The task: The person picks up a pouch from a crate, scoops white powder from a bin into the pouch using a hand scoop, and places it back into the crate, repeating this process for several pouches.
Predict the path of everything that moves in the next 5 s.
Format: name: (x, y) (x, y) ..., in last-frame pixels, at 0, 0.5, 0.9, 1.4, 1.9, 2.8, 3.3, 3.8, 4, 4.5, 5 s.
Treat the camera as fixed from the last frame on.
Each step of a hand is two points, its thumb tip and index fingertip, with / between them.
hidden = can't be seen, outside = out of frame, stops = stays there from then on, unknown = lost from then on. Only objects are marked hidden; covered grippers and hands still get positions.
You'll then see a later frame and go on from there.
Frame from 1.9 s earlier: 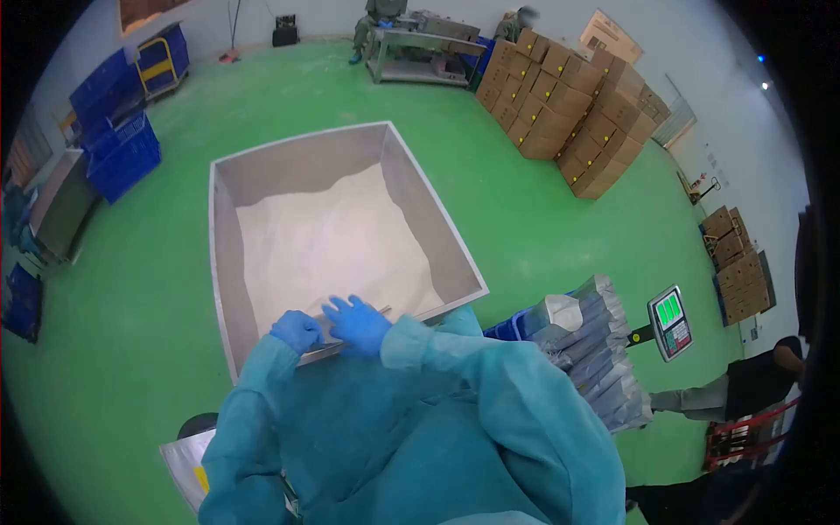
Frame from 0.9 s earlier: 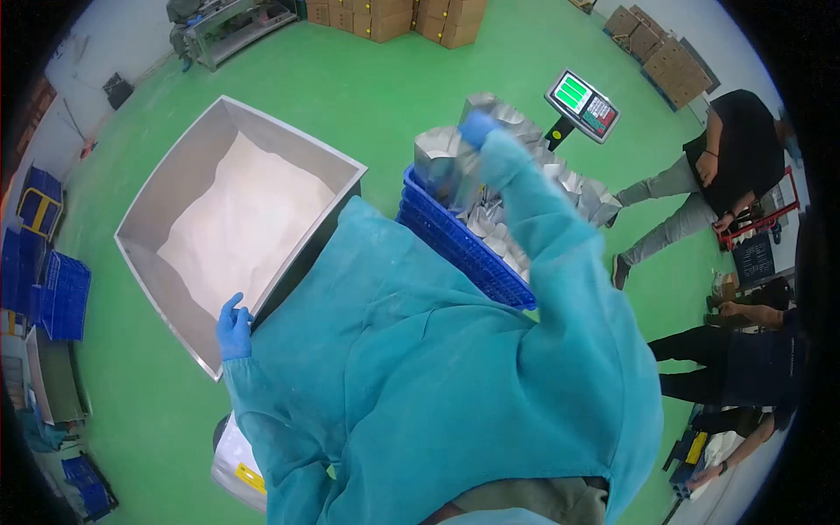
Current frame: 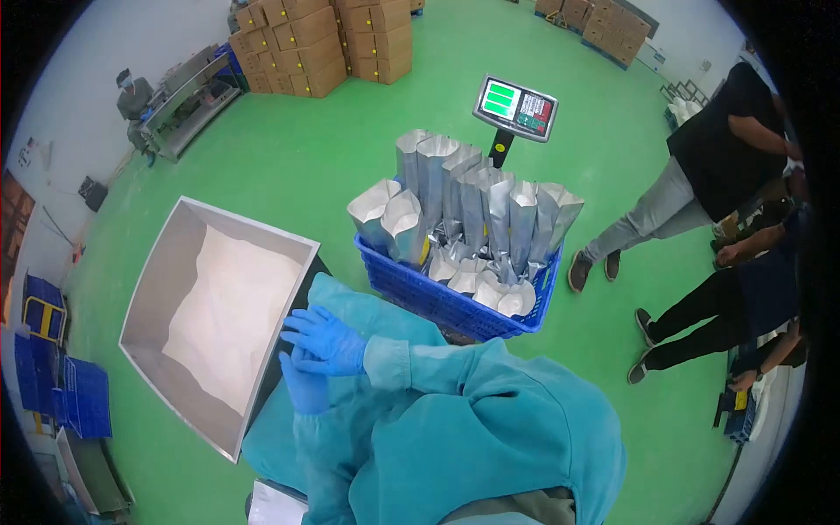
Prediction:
silver foil pouch: (277, 505) (273, 520) (281, 524) (247, 425) (268, 368) (194, 410) (193, 403) (209, 395) (211, 396) (169, 402) (171, 397)
metal hand scoop: (290, 334) (290, 334) (290, 334) (290, 334) (290, 334) (290, 334) (290, 334) (290, 334) (290, 334) (290, 334) (271, 340)
left hand: (285, 351)/(303, 332) (294, 508)/(296, 513) (285, 511)/(289, 516) (256, 436)/(258, 450) (314, 392)/(310, 385) (204, 429)/(197, 433) (200, 420)/(194, 423) (210, 412)/(202, 411) (212, 412)/(204, 411) (173, 418)/(164, 416) (180, 419)/(171, 415)
right hand: (303, 361)/(291, 333) (344, 343)/(346, 338) (327, 358)/(329, 349) (286, 389)/(289, 380) (280, 399)/(281, 397) (258, 412)/(255, 409) (233, 369)/(239, 367) (400, 207)/(403, 204) (401, 218)/(401, 214) (248, 298)/(258, 291) (259, 330)/(266, 324)

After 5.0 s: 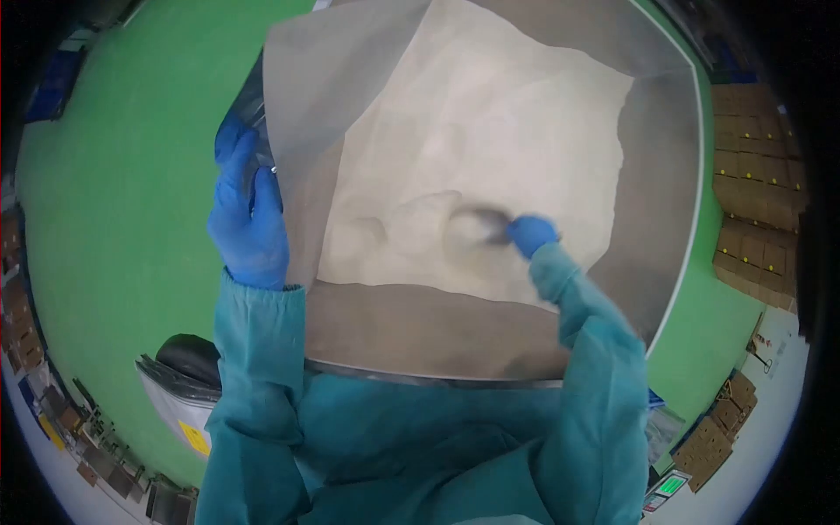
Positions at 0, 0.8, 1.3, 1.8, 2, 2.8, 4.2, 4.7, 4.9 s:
silver foil pouch: (315, 92) (303, 112) (419, 127) (417, 146) (402, 161) (398, 167) (405, 157) (391, 142) (403, 153)
metal hand scoop: (486, 226) (396, 189) (421, 248) (450, 163) (409, 172) (429, 260) hidden (481, 155) (413, 138)
left hand: (261, 173)/(251, 138) (265, 179)/(254, 146) (362, 176)/(363, 150) (398, 174)/(398, 148) (369, 180)/(363, 148) (367, 192)/(366, 157) (378, 176)/(370, 146) (380, 178)/(374, 139) (374, 171)/(368, 139)
right hand: (512, 227)/(518, 230) (425, 176)/(425, 173) (457, 248)/(462, 231) (522, 144)/(522, 140) (470, 170)/(479, 158) (454, 256)/(453, 248) (408, 255)/(407, 248) (565, 167)/(563, 157) (455, 136)/(461, 124)

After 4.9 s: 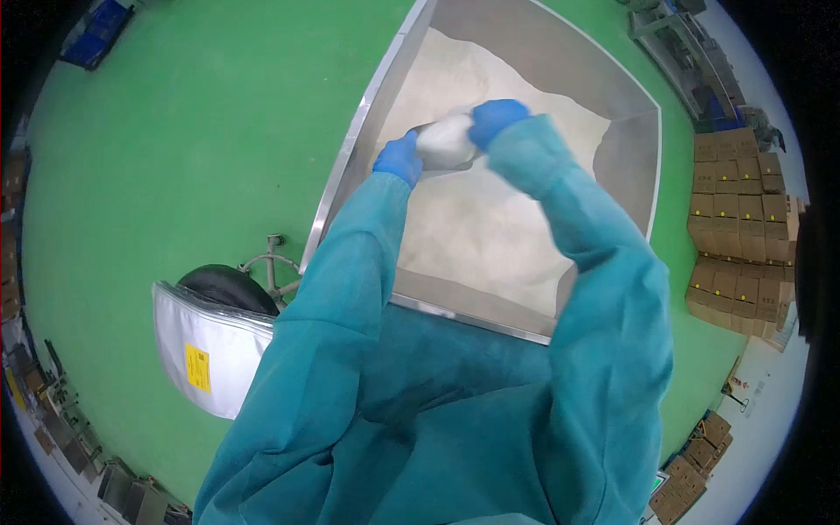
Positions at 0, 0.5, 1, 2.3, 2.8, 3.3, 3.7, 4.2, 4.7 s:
silver foil pouch: (436, 150) (437, 148) (440, 149) (468, 320) (630, 498) outside (572, 472) (583, 488) (583, 488)
metal hand scoop: (448, 138) (486, 206) (515, 175) hidden (484, 274) (484, 274) (484, 274) hidden hidden
left hand: (415, 158)/(413, 137) (413, 155)/(409, 132) (416, 159)/(413, 136) (420, 304)/(423, 304) (507, 435)/(542, 401) (492, 404)/(514, 382) (497, 420)/(518, 398) (586, 450)/(595, 434) (272, 398)/(258, 389)
right hand: (478, 134)/(482, 130) (502, 206)/(507, 206) (561, 184)/(574, 193) (515, 351)/(520, 334) (611, 501)/(616, 484) (635, 513)/(640, 511) (597, 462)/(587, 464) (564, 503)/(593, 490) (518, 384)/(525, 370)

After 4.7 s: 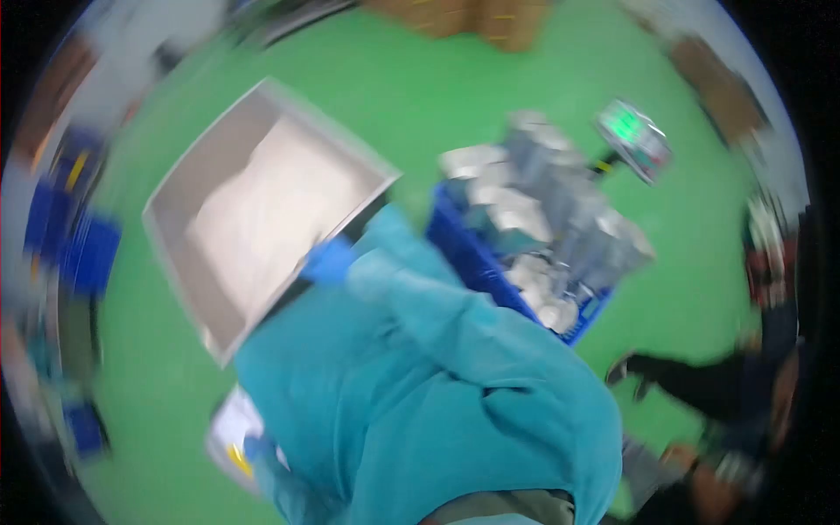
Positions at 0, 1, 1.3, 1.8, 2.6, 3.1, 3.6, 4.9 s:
silver foil pouch: (238, 440) (243, 427) (272, 357) (280, 265) (208, 308) (210, 301) (225, 293) (229, 296)
metal hand scoop: hidden hidden hidden hidden (283, 270) (271, 243) (362, 198) (391, 198)
left hand: (252, 423)/(249, 428) (254, 398)/(246, 399) (253, 354)/(244, 356) (286, 309)/(277, 301) (208, 328)/(203, 329) (212, 321)/(207, 320) (219, 320)/(214, 313) (223, 320)/(220, 314)
right hand: (313, 277)/(315, 268) (261, 369)/(260, 358) (285, 334)/(287, 326) (294, 298)/(295, 301) (298, 262)/(304, 252) (296, 227)/(308, 224) (405, 201)/(416, 207) (423, 192)/(433, 191)

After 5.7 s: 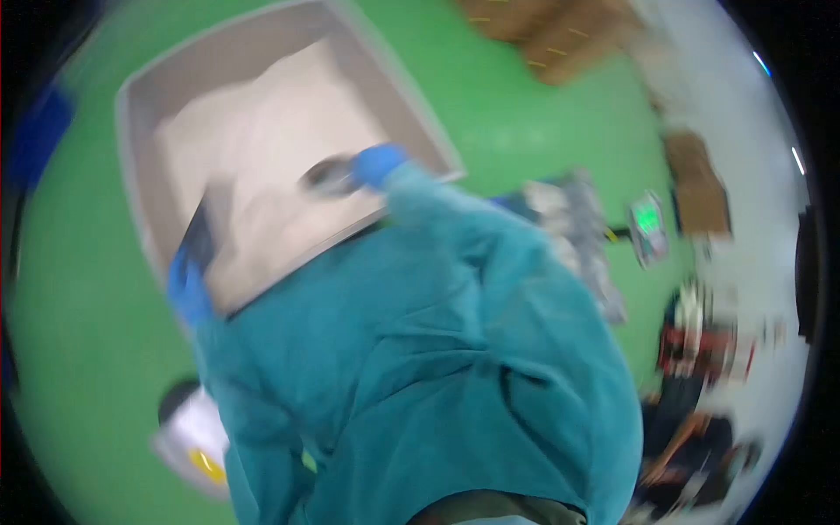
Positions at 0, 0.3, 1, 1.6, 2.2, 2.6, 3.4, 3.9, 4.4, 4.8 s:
silver foil pouch: (210, 232) (153, 185) (169, 205) (169, 206) (164, 218) (226, 178) (211, 195) (216, 189) (204, 182) (204, 186)
metal hand scoop: (331, 176) (374, 119) (324, 212) (377, 168) (344, 229) (333, 218) (274, 129) (314, 238) (234, 164) (276, 140)
left hand: (190, 261)/(183, 249) (140, 243)/(134, 235) (147, 252)/(143, 245) (146, 248)/(142, 242) (146, 253)/(139, 246) (205, 192)/(205, 190) (202, 210)/(197, 204) (210, 206)/(205, 196) (207, 199)/(200, 191) (198, 209)/(192, 203)
right hand: (349, 192)/(364, 184) (368, 123)/(376, 125) (322, 209)/(324, 202) (378, 172)/(381, 170) (332, 224)/(335, 224) (333, 187)/(336, 185) (262, 128)/(259, 122) (295, 227)/(294, 225) (218, 140)/(226, 133) (250, 146)/(246, 143)

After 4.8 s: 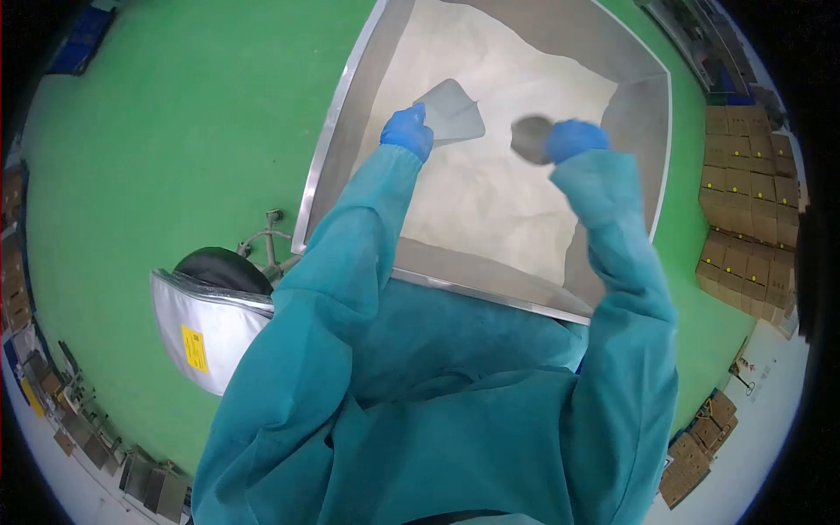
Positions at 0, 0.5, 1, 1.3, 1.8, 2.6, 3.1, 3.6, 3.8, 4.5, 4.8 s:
silver foil pouch: (449, 114) (453, 114) (443, 106) (441, 112) (446, 114) (449, 116) (449, 127) (459, 279) (450, 291) (678, 504) (647, 455)
metal hand scoop: (533, 139) (436, 210) (491, 107) (486, 103) (450, 187) (546, 153) (475, 213) stops
left hand: (422, 128)/(419, 113) (430, 130)/(426, 110) (433, 128)/(430, 108) (417, 124)/(411, 112) (420, 130)/(416, 108) (422, 130)/(420, 110) (425, 144)/(423, 143) (410, 265)/(407, 266) (462, 269)/(455, 268) (460, 287)/(462, 257) (455, 282)/(456, 254)
right hand: (546, 155)/(542, 143) (436, 213)/(440, 210) (527, 106)/(536, 112) (506, 121)/(505, 113) (470, 191)/(476, 196) (575, 162)/(587, 167) (471, 111)/(479, 108) (500, 296)/(505, 272) (509, 338)/(519, 315) (695, 509)/(699, 506) (662, 456)/(667, 454)

